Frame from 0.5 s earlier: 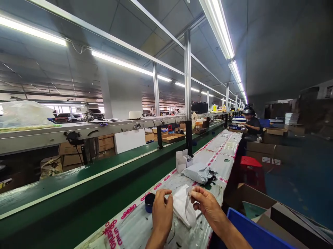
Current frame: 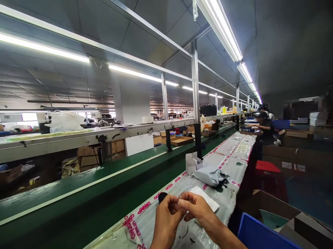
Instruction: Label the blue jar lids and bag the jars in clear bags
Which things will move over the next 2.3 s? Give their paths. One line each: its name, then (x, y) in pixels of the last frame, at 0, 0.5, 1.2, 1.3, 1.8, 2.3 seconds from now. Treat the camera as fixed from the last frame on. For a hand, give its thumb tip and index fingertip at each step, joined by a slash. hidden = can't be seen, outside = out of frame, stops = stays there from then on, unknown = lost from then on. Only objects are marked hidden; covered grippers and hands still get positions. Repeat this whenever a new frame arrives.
clear plastic bag: (181, 214) (174, 223) (161, 180) (161, 182) (162, 194) (164, 196)
left hand: (187, 207)/(181, 205) (177, 209)/(174, 212) (156, 182)/(153, 184) (156, 188)/(155, 189) (149, 207)/(155, 205) (156, 206)/(157, 208)
right hand: (180, 200)/(179, 204) (176, 205)/(179, 208) (165, 180)/(166, 182) (165, 183)/(166, 184) (172, 196)/(170, 199) (171, 205)/(171, 203)

